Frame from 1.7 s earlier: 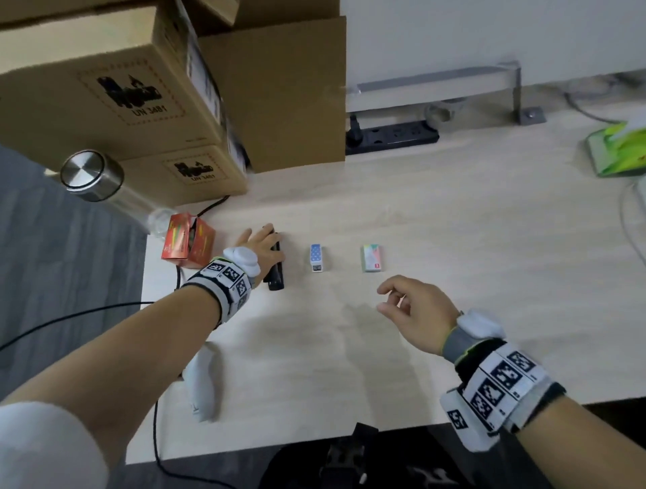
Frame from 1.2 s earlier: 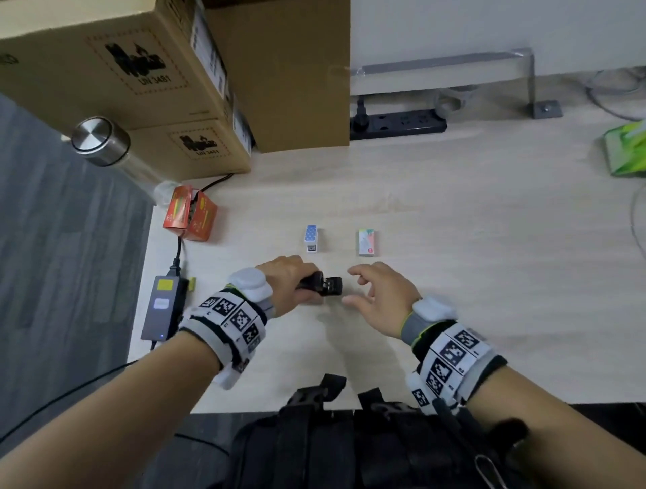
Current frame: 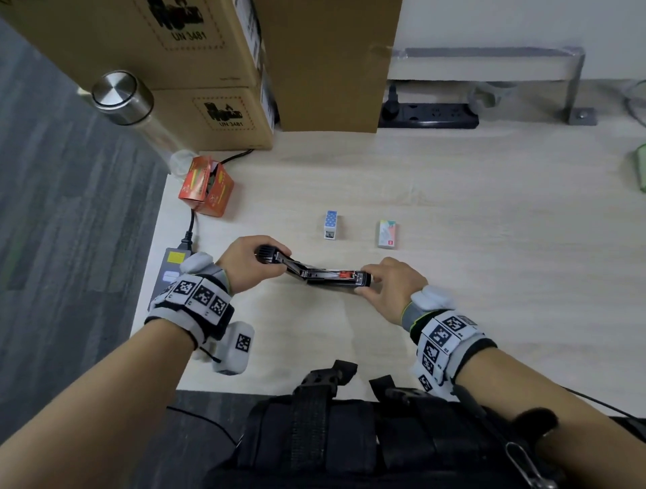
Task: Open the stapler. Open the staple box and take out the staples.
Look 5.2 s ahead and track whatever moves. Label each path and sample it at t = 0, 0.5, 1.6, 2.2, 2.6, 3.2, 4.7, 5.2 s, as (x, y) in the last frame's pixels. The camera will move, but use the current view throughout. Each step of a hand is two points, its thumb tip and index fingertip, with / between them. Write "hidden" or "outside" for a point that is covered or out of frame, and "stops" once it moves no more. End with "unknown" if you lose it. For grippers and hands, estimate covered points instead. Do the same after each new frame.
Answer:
black stapler: (309, 274) (312, 281) (325, 279) (333, 270) (325, 271) stops
colorful staple box sleeve: (387, 234) (387, 234) (387, 233) (401, 252) (370, 281) (343, 295) (350, 301) (351, 304)
left hand: (282, 267)/(288, 256) (262, 284)/(264, 273) (311, 290)/(314, 265) (321, 276)/(322, 263) (345, 273)/(346, 264) (333, 291)/(344, 286) (340, 301)/(345, 286) (326, 302)/(337, 301)
right hand: (357, 286)/(360, 279) (368, 290)/(369, 279) (387, 250)/(400, 212) (389, 269)/(405, 241) (359, 302)/(375, 273) (348, 309)/(354, 279) (348, 315)/(352, 292) (354, 319)/(358, 295)

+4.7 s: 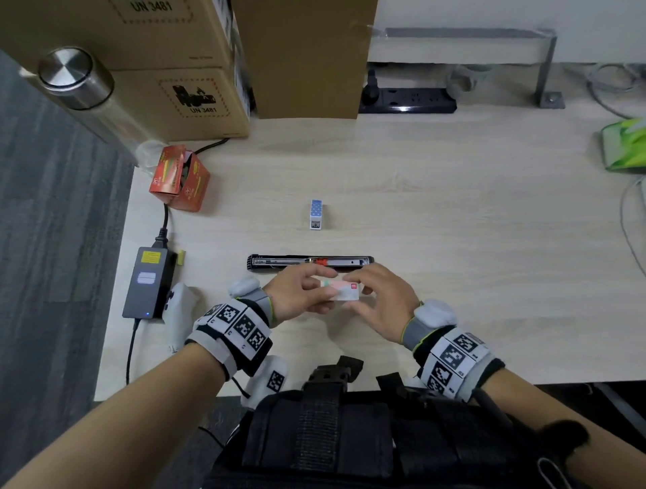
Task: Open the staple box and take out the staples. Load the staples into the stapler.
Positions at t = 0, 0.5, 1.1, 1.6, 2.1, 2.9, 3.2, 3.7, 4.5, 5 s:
colorful staple box sleeve: (342, 290) (343, 293) (347, 293) (350, 297) (380, 292) hidden hidden (372, 295) stops
silver staple strip: hidden hidden hidden hidden hidden hidden hidden (342, 268) (349, 254) (337, 261)
left hand: (332, 292)/(335, 276) (317, 294)/(328, 292) (323, 286)/(328, 293) (324, 274)/(326, 286) (321, 289)/(321, 289) (324, 299)/(325, 287) (324, 300)/(326, 287) (328, 278)/(327, 271) (323, 241)/(323, 245) (320, 264)/(322, 255)
right hand: (341, 305)/(343, 282) (347, 309)/(349, 284) (349, 307)/(352, 287) (352, 311)/(354, 292) (383, 304)/(386, 283) (333, 295)/(328, 290) (331, 295)/(328, 288) (345, 264)/(350, 269) (343, 258)/(348, 253) (338, 266)/(340, 260)

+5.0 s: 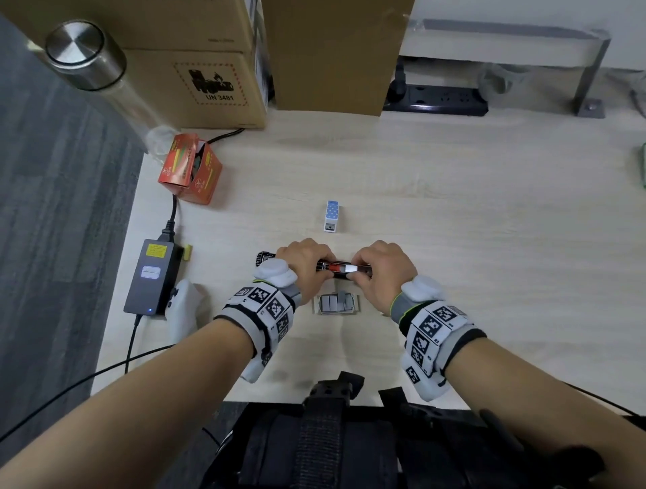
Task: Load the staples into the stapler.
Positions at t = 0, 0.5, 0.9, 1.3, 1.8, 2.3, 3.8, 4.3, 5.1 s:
silver staple strip: hidden hidden hidden hidden (354, 288) (352, 269) hidden hidden hidden
left hand: (333, 270)/(335, 260) (333, 269)/(334, 260) (336, 286)/(334, 277) (342, 293)/(345, 285) (343, 286)/(350, 286) (346, 272)/(351, 257) (336, 308)/(330, 294) (334, 306)/(330, 289) (337, 302)/(329, 296)
right hand: (351, 274)/(354, 267) (352, 290)/(357, 277) (362, 292)/(363, 289) (363, 296)/(364, 291) (363, 293)/(366, 288) (363, 275)/(371, 274) (391, 276)/(392, 278) (391, 284)/(391, 284) (375, 293)/(376, 291)

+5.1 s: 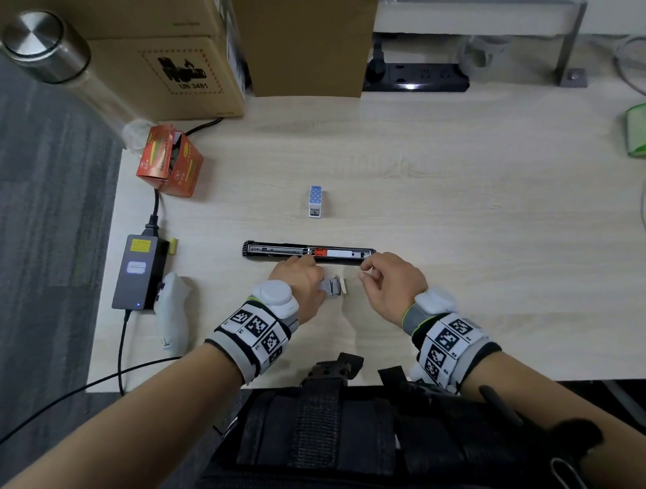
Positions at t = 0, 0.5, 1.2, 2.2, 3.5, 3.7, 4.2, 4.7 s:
black stapler: (309, 252) (309, 252) (309, 252) (326, 249) (328, 251) (329, 253) (313, 253) (318, 250)
silver staple strip: hidden hidden (367, 253) (345, 253) (341, 253) (344, 254) hidden hidden
left hand: (325, 286)/(318, 281) (320, 280)/(313, 285) (357, 250)/(350, 249) (337, 254)/(343, 247) (337, 253)/(341, 244) (337, 254)/(341, 245) (276, 263)/(279, 240) (298, 245)/(293, 228)
right hand: (362, 275)/(362, 273) (362, 274)/(362, 270) (367, 255)/(365, 249) (360, 256)/(357, 249) (358, 263)/(362, 247) (361, 272)/(358, 256) (374, 267)/(377, 244) (365, 266)/(368, 249)

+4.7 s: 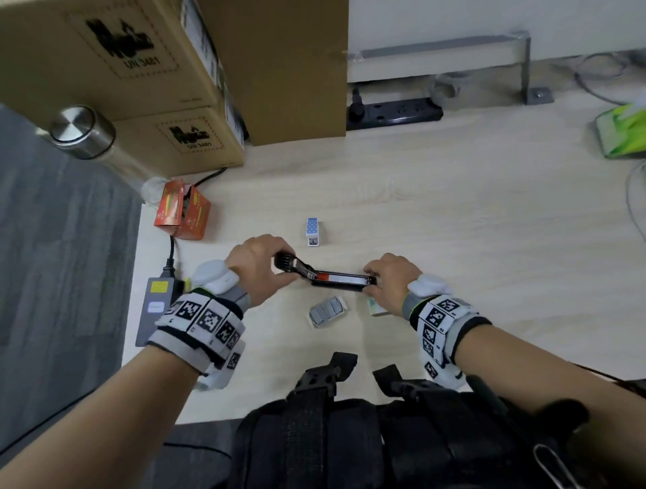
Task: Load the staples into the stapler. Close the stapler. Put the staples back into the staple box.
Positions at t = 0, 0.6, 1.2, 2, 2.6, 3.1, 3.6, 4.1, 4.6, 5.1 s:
black stapler: (314, 275) (362, 277) (370, 278) (285, 265) (259, 233) stops
small blue and white stapler: (313, 231) (313, 231) (313, 231) (313, 231) (313, 231) (313, 231) (316, 240) (335, 277) (326, 280) (324, 284)
left hand: (297, 273)/(292, 258) (368, 282)/(365, 270) (364, 280)/(360, 271) (271, 264)/(292, 257) (242, 241)/(266, 236) (299, 236)/(318, 209) (314, 241)/(314, 231) (337, 286)/(327, 277) (310, 288)/(308, 279) (321, 329)/(309, 303)
right hand: (363, 287)/(365, 270) (396, 289)/(396, 274) (398, 283)/(396, 270) (364, 276)/(364, 264) (336, 282)/(340, 270) (343, 284)/(348, 271) (359, 281)/(360, 267) (344, 284)/(344, 275) (344, 285)/(345, 277) (343, 292)/(339, 281)

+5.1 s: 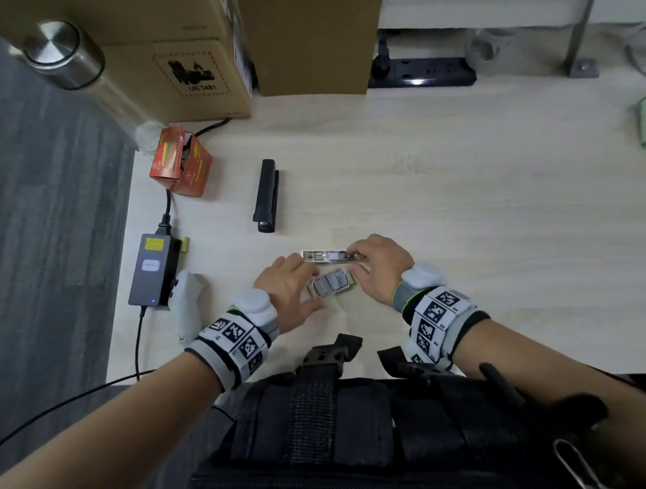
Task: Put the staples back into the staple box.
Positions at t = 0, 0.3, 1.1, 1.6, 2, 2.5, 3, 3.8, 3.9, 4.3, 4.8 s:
small blue and white stapler: (331, 256) (330, 256) (338, 259) (338, 257) (345, 259) (340, 258) (335, 256) stops
left hand: (326, 302)/(314, 274) (328, 302)/(319, 271) (335, 277)/(322, 277) (333, 276)/(322, 274) (340, 258)/(335, 265) (344, 251)/(342, 260) (314, 255)/(321, 242) (325, 255)/(322, 247) stops
right hand: (351, 266)/(348, 254) (351, 275)/(351, 265) (353, 276)/(351, 267) (357, 270)/(354, 264) (352, 268)/(349, 242) (348, 262)/(342, 255) (358, 263)/(358, 259) (354, 260)/(356, 256) (354, 260)/(356, 256) (350, 259)/(352, 250) (348, 268)/(340, 256)

